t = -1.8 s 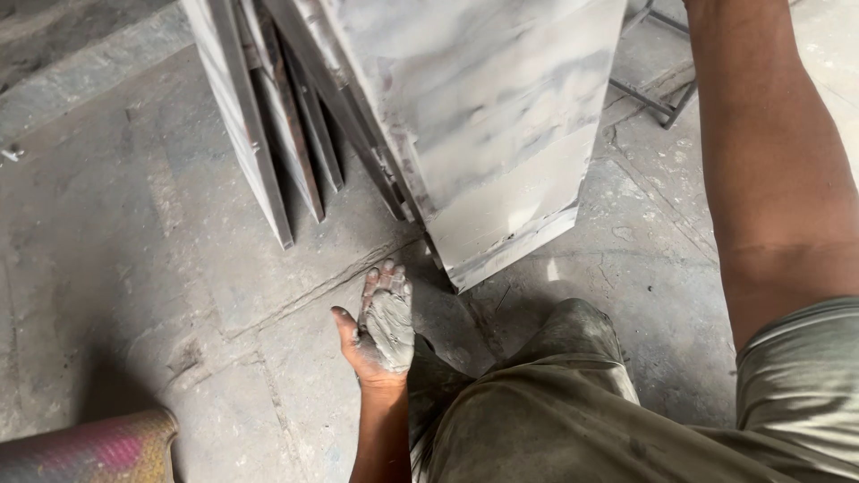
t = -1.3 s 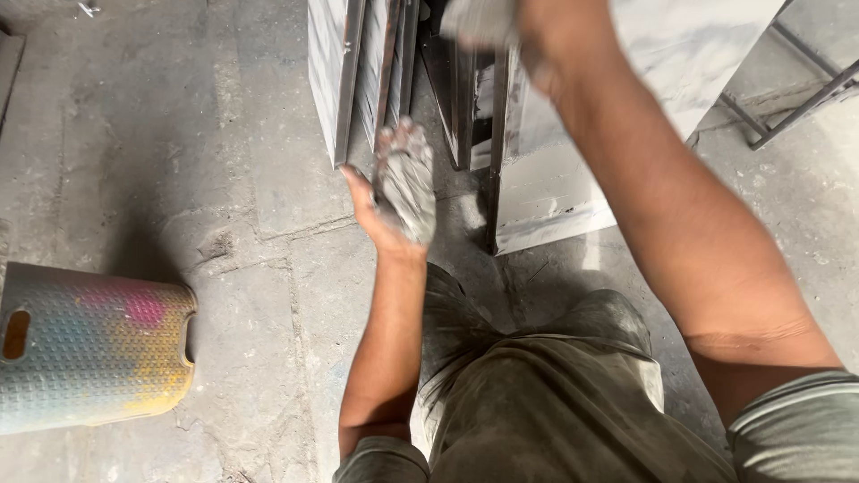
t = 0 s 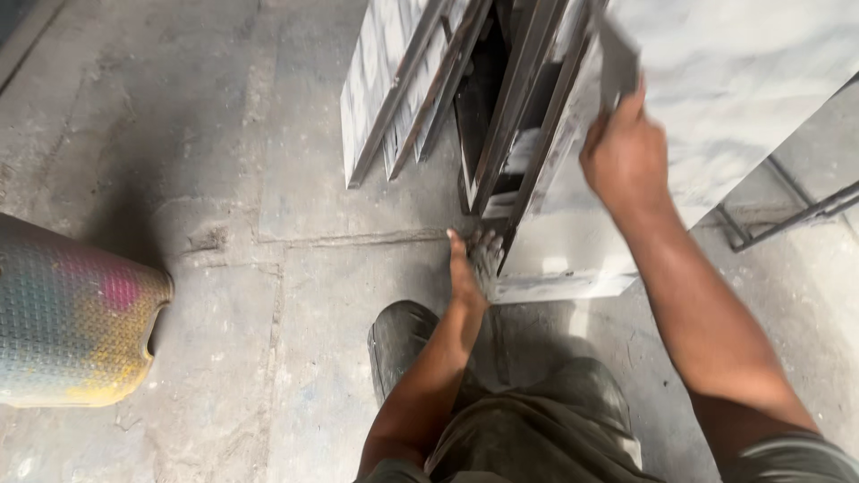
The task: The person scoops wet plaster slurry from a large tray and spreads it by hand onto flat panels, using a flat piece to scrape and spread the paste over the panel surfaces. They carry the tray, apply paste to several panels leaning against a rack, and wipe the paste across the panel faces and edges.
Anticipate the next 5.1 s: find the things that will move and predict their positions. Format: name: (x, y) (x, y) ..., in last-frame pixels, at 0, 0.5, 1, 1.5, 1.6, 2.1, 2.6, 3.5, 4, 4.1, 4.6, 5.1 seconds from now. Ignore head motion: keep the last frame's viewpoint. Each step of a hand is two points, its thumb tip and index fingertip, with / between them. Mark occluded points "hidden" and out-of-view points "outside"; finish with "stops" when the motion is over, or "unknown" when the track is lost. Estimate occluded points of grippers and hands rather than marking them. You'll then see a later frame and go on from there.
wide metal putty scraper: (617, 60) (641, 134) (494, 325) (566, 337) (557, 333) (619, 329) (523, 282) (402, 278) (460, 309) (467, 306) (467, 333) (613, 403)
ball-peen hammer with wooden handle: hidden outside outside outside outside outside outside outside outside outside outside (391, 343)
left hand: (447, 232)/(483, 228) (446, 238)/(477, 238) (422, 271)/(440, 275) (553, 298)/(560, 294) (562, 278)/(576, 295) (480, 297)/(478, 328) (222, 429)/(242, 402) outside outside outside (241, 469)/outside (390, 311)/(382, 314)
right hand: (596, 131)/(629, 95) (608, 167)/(627, 169) (501, 354)/(517, 353) (591, 362)/(561, 334) (583, 359)/(547, 335) (627, 336)/(601, 329) (514, 267)/(550, 266) (428, 306)/(425, 304) (465, 311)/(460, 312) (470, 313)/(463, 314) (479, 348)/(473, 337) (619, 448)/(615, 433)

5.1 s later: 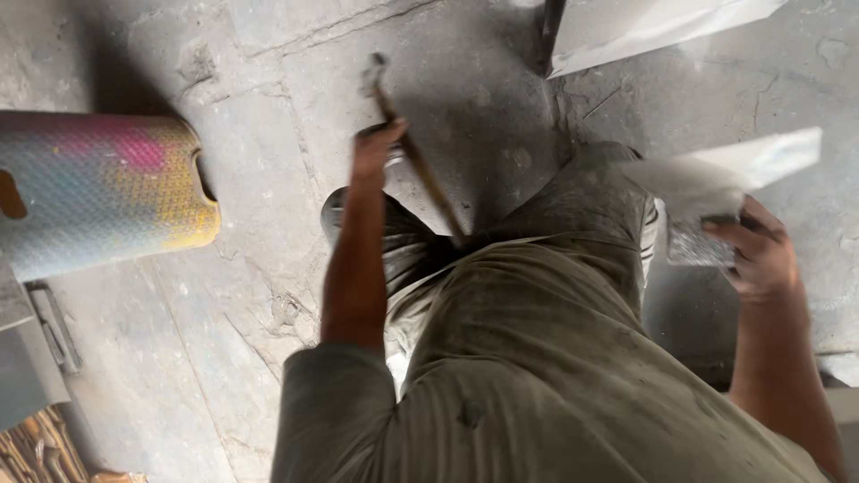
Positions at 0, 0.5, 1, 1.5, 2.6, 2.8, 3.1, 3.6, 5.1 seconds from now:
wide metal putty scraper: (709, 185) (523, 103) (316, 249) (478, 65) (584, 67) (574, 73) (568, 77) (570, 91) (820, 93)
ball-peen hammer with wooden handle: (413, 154) (456, 148) (462, 139) (618, 125) outside outside outside outside (784, 199)
left hand: (404, 113)/(399, 117) (510, 164)/(506, 158) (351, 269)/(341, 257) (470, 139)/(469, 123) (576, 127)/(567, 110) (561, 137)/(555, 126) (558, 143)/(552, 132) (558, 151)/(553, 135) (612, 87)/(616, 98)
right hand: (705, 236)/(703, 221) (541, 143)/(529, 120) (445, 161)/(475, 127) (609, 156)/(630, 114) outside outside outside outside (753, 150)/(747, 97)

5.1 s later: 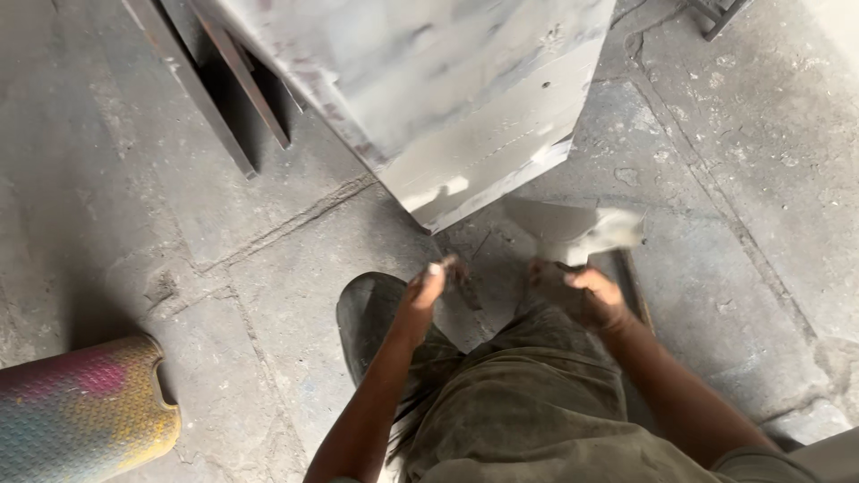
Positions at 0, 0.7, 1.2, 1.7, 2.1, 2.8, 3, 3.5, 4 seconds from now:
wide metal putty scraper: (574, 236) (452, 230) (409, 159) (607, 64) (688, 32) (514, 268) (508, 166) (484, 241) (496, 171)
left hand: (441, 262)/(465, 258) (263, 246)/(305, 197) (385, 253)/(417, 237) (454, 256)/(477, 248) (453, 226)/(487, 215) (396, 180)/(444, 149) (371, 216)/(452, 175) (367, 173)/(424, 122) (440, 164)/(470, 167)
right hand: (553, 282)/(535, 246) (510, 238)/(461, 240) (443, 184)/(415, 174) (629, 99)/(598, 77) (698, 76)/(691, 24) (553, 290)/(513, 258) (533, 220)/(507, 184) (521, 270)/(496, 231) (543, 188)/(500, 157)

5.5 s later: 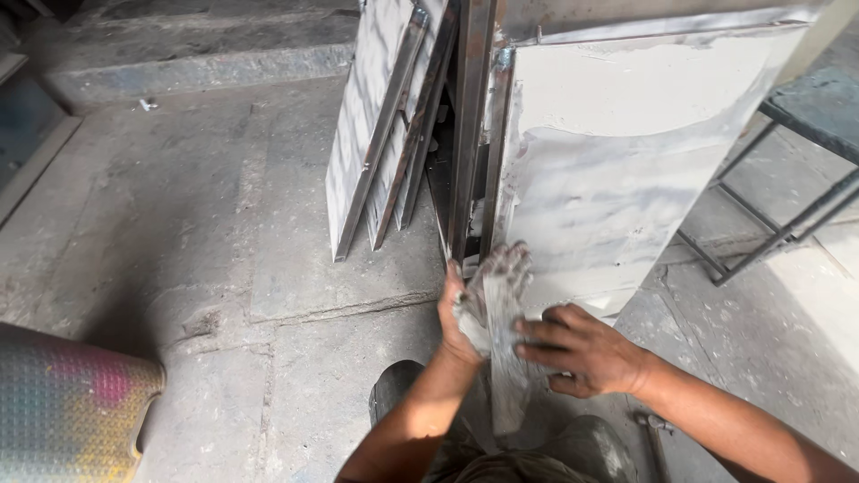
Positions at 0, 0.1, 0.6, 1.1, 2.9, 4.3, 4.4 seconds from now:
wide metal putty scraper: (507, 349) (533, 344) (529, 111) (699, 98) outside (599, 318) (592, 300)
left hand: (434, 259)/(502, 240) (399, 246)/(461, 212) (488, 323)/(538, 322) (550, 311)/(592, 329) (433, 253)/(487, 241) (523, 332)/(532, 349) (521, 339)/(533, 359)
right hand: (542, 366)/(516, 343) (560, 325)/(528, 320) (571, 148)/(542, 130) (737, 143)/(694, 124) (791, 148)/(813, 136) (632, 364)/(610, 327) (624, 337)/(599, 304)

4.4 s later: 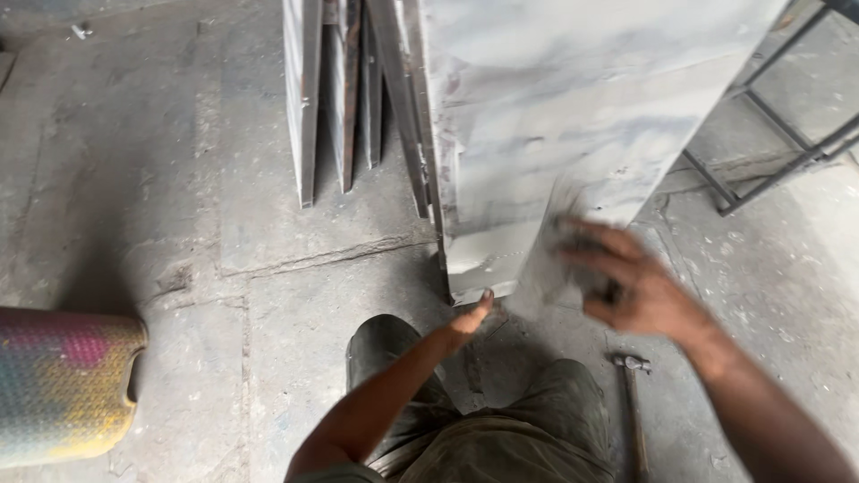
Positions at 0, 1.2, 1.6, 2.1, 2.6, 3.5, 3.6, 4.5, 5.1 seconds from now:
wide metal putty scraper: (554, 255) (560, 264) (480, 302) (470, 138) (650, 122) (482, 365) (500, 373) (493, 135) (574, 253)
left hand: (491, 287)/(509, 302) (495, 257)/(565, 251) (308, 245)/(369, 203) (422, 300)/(477, 286) (487, 291)/(530, 299) (478, 265)/(506, 247) (429, 244)/(474, 239) (328, 288)/(382, 265) (388, 296)/(438, 285)
right hand: (589, 297)/(561, 260) (596, 297)/(588, 260) (540, 305)/(473, 305) (508, 172)/(478, 157) (679, 175)/(650, 143) (529, 405)/(499, 367) (548, 397)/(511, 362) (472, 189)/(479, 133) (555, 294)/(563, 262)

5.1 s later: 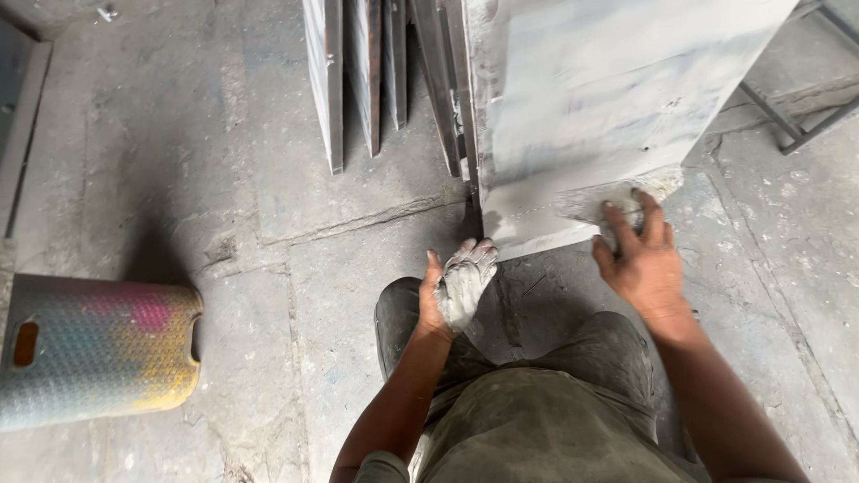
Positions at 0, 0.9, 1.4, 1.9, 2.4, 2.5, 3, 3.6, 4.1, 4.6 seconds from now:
wide metal putty scraper: (620, 199) (512, 188) (500, 154) (759, 107) (788, 27) (787, 27) (667, 177) (576, 291) (567, 198) (708, 95)
left hand: (425, 252)/(475, 239) (403, 278)/(449, 263) (416, 281)/(457, 268) (479, 257)/(521, 264) (473, 268)/(511, 272) (465, 270)/(503, 272) (442, 225)/(507, 208) (528, 261)/(567, 257) (512, 265)/(513, 266) (517, 296)/(532, 316)
right hand: (598, 243)/(607, 209) (516, 218)/(513, 163) (508, 177)/(514, 174) (771, 104)/(733, 110) (810, 13)/(771, 32) (811, 8)/(775, 26) (636, 294)/(588, 277) (604, 331)/(595, 298) (596, 235)/(563, 217) (734, 119)/(700, 117)

